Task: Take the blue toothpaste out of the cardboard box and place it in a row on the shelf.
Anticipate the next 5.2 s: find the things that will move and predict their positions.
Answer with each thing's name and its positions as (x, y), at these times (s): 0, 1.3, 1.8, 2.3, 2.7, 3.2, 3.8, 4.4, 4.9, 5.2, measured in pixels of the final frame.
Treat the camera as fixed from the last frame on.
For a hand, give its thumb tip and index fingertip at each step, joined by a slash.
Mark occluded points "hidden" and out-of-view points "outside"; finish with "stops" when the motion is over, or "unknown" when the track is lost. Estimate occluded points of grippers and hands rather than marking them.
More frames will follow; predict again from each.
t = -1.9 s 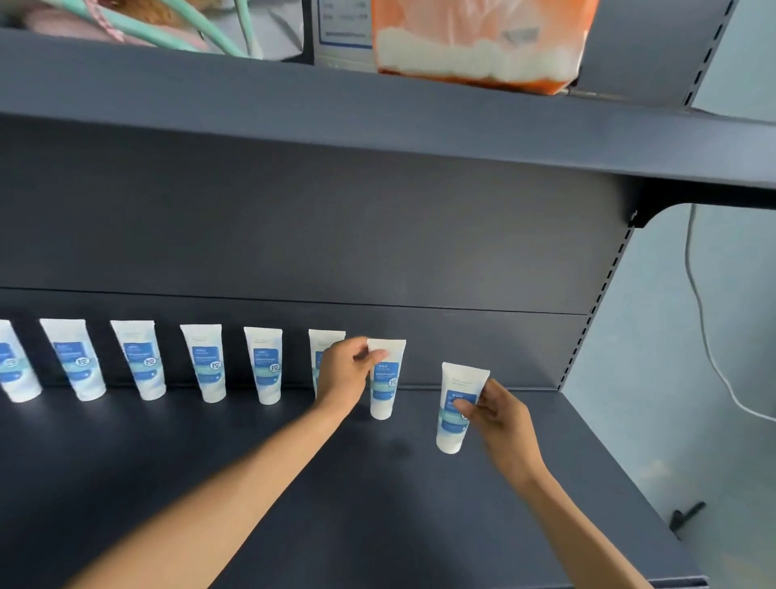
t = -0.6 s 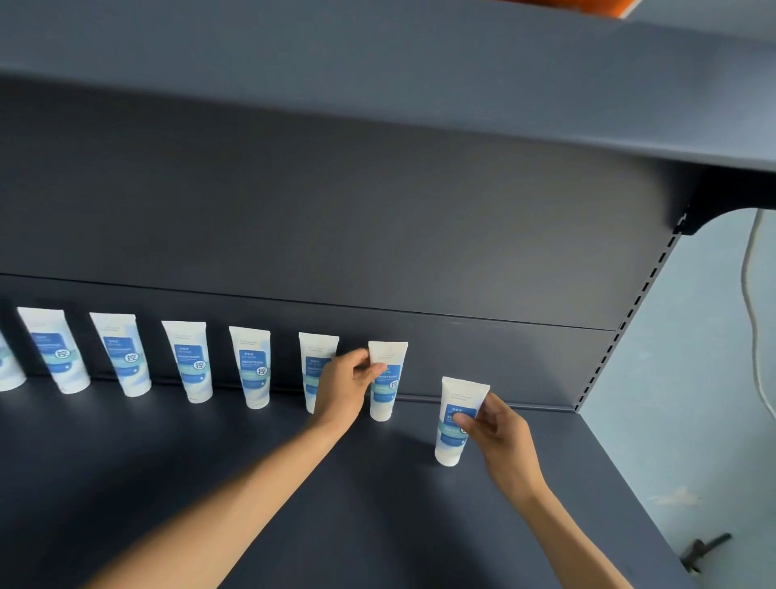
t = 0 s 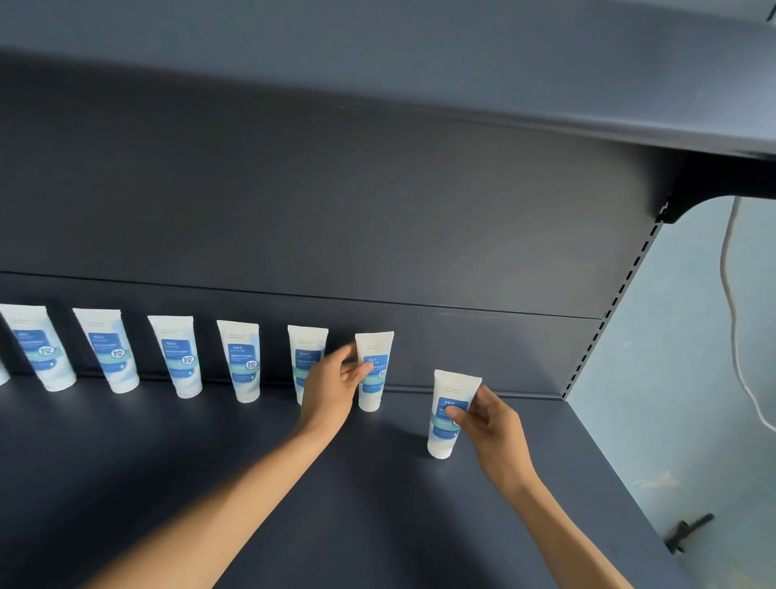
white and blue toothpaste tube: (450, 413) (432, 374) stops
left hand: (368, 366)/(368, 351) (431, 403)/(427, 387) (429, 403)/(426, 390) (431, 405)/(420, 384) (437, 429)/(434, 385) (495, 548)/(504, 493) outside outside outside outside
right hand: (449, 412)/(447, 400) (436, 370)/(434, 354) (437, 375)/(435, 360) (454, 400)/(464, 376) (485, 425)/(487, 388) outside/(581, 538) outside outside outside outside

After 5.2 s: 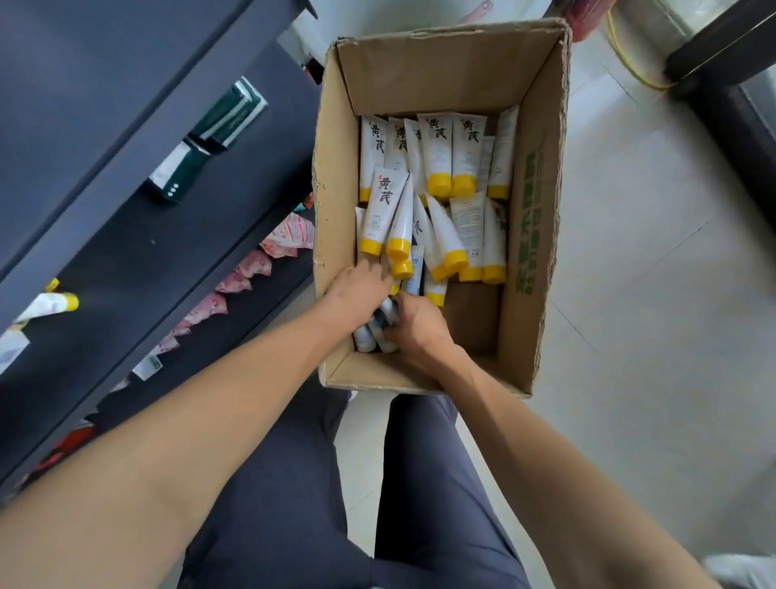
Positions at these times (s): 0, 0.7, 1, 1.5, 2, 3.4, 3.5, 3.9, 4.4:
white and blue toothpaste tube: (381, 334) (396, 305) (399, 317) (355, 251) hidden hidden hidden hidden hidden
white and blue toothpaste tube: (390, 315) (455, 298) (458, 284) (412, 148) hidden hidden hidden hidden hidden
left hand: (364, 296)/(381, 274) (413, 316)/(387, 287) (398, 297)/(379, 261) (354, 196)/(348, 172) unknown
right hand: (386, 329)/(396, 313) (443, 296)/(447, 283) (445, 287)/(453, 266) (399, 160)/(394, 101) unknown

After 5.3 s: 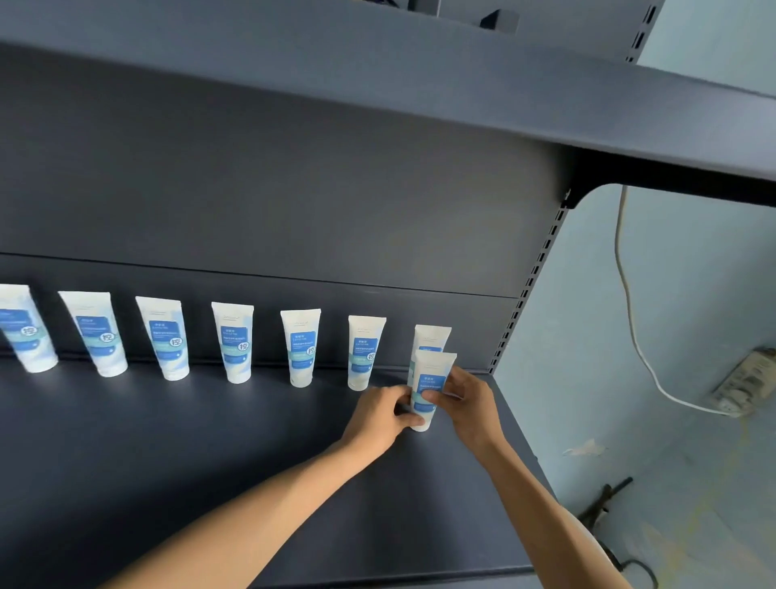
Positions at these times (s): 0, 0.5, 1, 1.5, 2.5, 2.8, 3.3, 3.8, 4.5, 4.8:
left hand: (423, 419)/(422, 397) (426, 417)/(421, 393) (409, 423)/(398, 393) (502, 540)/(507, 481) outside outside outside outside outside outside
right hand: (423, 396)/(425, 372) (428, 396)/(431, 371) (489, 434)/(496, 404) (583, 564)/(591, 507) outside outside outside outside outside outside

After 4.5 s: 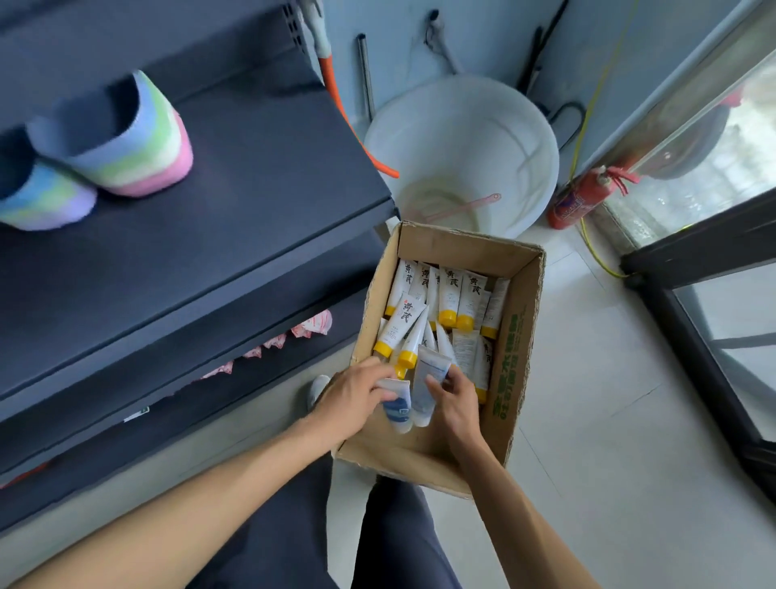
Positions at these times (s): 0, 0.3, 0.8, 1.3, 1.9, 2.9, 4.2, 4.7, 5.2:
white and blue toothpaste tube: (395, 404) (366, 359) outside hidden outside outside outside stops
white and blue toothpaste tube: (428, 385) (431, 343) (292, 254) hidden hidden hidden hidden hidden hidden
left hand: (394, 391)/(395, 389) (366, 349)/(359, 345) outside unknown
right hand: (428, 380)/(427, 368) (431, 338)/(428, 332) (292, 242)/(271, 214) unknown

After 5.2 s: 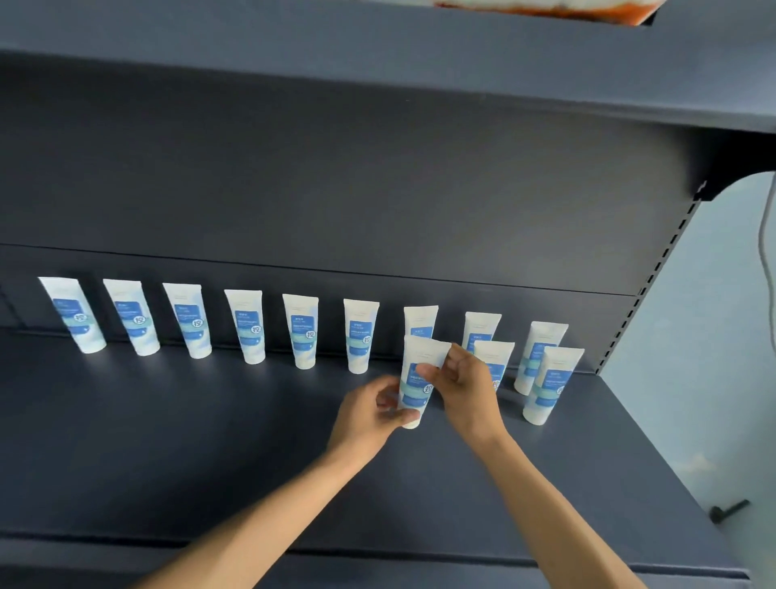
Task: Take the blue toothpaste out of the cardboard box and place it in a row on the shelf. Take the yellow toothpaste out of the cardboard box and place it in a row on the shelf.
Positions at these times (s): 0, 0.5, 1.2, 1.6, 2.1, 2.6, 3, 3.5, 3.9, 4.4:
left hand: (418, 415)/(412, 388) (419, 411)/(413, 390) (420, 411)/(414, 378) (389, 415)/(383, 378) (485, 507)/(494, 450) outside outside outside outside outside
right hand: (421, 369)/(420, 362) (420, 367)/(419, 359) (423, 378)/(428, 367) (445, 419)/(452, 383) (540, 533)/(554, 477) outside outside outside outside outside

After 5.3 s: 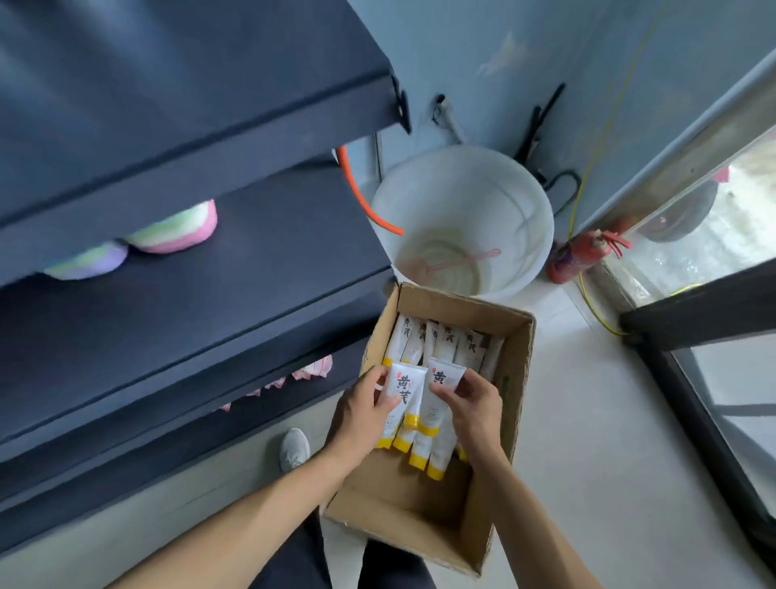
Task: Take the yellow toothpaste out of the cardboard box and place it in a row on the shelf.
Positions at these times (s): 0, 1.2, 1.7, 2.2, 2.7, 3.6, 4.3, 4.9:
white tube with yellow cap: (399, 401) outside outside outside outside hidden outside outside
white tube with yellow cap: (438, 395) outside outside outside outside hidden hidden hidden
right hand: (430, 386)/(439, 383) outside unknown

